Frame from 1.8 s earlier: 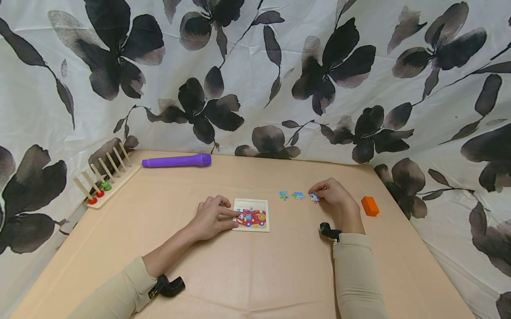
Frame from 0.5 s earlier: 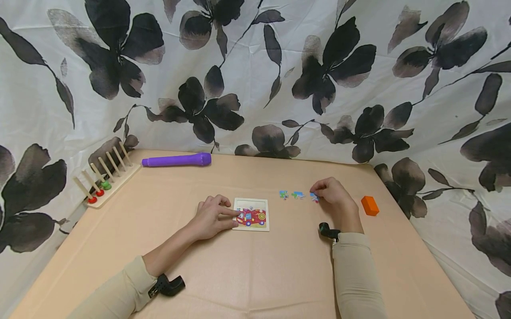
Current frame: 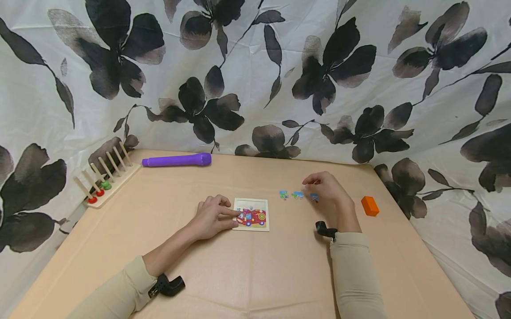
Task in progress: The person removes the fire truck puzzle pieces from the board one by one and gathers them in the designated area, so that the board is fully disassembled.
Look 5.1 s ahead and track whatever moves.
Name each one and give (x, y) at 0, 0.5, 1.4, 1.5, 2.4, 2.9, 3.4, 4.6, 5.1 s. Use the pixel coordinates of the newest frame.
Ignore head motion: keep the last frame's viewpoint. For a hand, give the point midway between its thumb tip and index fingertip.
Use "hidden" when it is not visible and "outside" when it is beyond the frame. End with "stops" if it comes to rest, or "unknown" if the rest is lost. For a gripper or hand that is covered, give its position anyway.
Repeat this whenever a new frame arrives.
right hand: (304, 185) (284, 187) (257, 196) (255, 197) (239, 212) stops

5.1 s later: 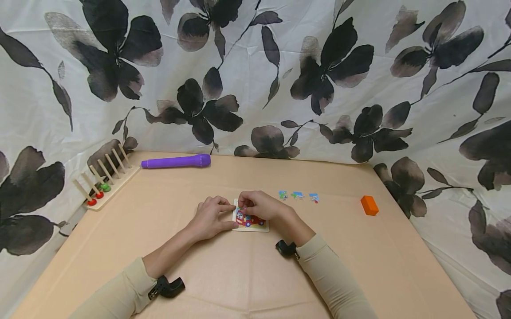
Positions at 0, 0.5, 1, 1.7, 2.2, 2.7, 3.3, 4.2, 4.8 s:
puzzle piece with truck cab window: (240, 214) (240, 214) (240, 214) (241, 214) (242, 213) (252, 204) (273, 191) (285, 199) (285, 204)
right hand: (239, 211) (239, 210) (239, 210) (239, 210) (240, 209) (253, 199) (275, 190) (287, 196) (286, 201)

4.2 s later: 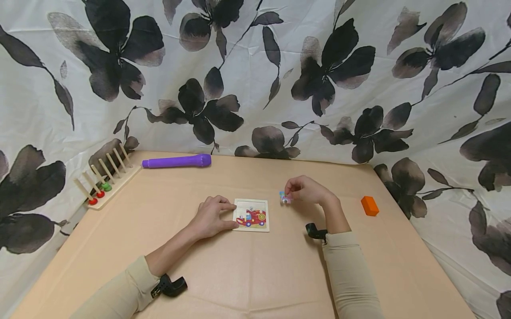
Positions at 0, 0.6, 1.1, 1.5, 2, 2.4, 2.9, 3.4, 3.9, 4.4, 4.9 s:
right hand: (287, 197) (286, 202) (286, 203) (285, 204) (285, 205) (285, 206) (286, 205) (284, 196) (276, 191) (266, 194) (258, 199)

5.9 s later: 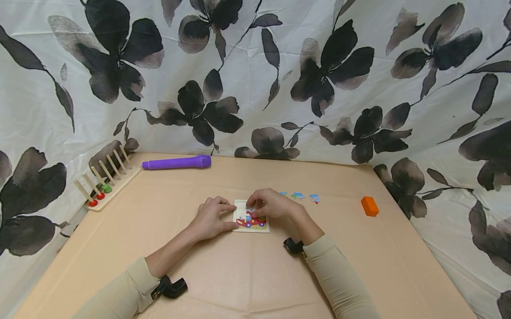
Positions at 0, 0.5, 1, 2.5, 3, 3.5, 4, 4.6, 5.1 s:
red and blue truck door puzzle piece: (251, 216) (251, 216) (251, 216) (251, 215) (252, 213) (252, 213) (257, 207) (267, 200) (279, 196)
right hand: (248, 213) (247, 216) (247, 216) (248, 215) (250, 211) (250, 211) (255, 204) (266, 196) (278, 193)

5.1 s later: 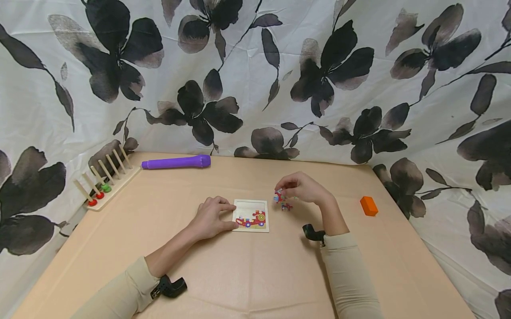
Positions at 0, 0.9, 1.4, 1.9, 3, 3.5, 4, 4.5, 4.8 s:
red and blue truck door puzzle piece: (279, 196) (299, 196) (302, 200) (301, 204) (300, 207) stops
right hand: (277, 192) (299, 192) (302, 194) (301, 199) (298, 204) stops

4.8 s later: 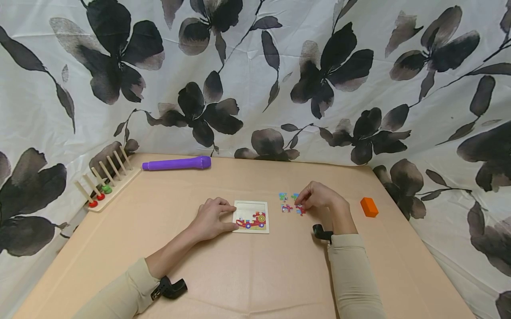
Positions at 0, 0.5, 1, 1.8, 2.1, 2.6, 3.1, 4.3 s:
right hand: (298, 207) (288, 195) (272, 197) (263, 203) (260, 205) (258, 210) (256, 216) (255, 219)

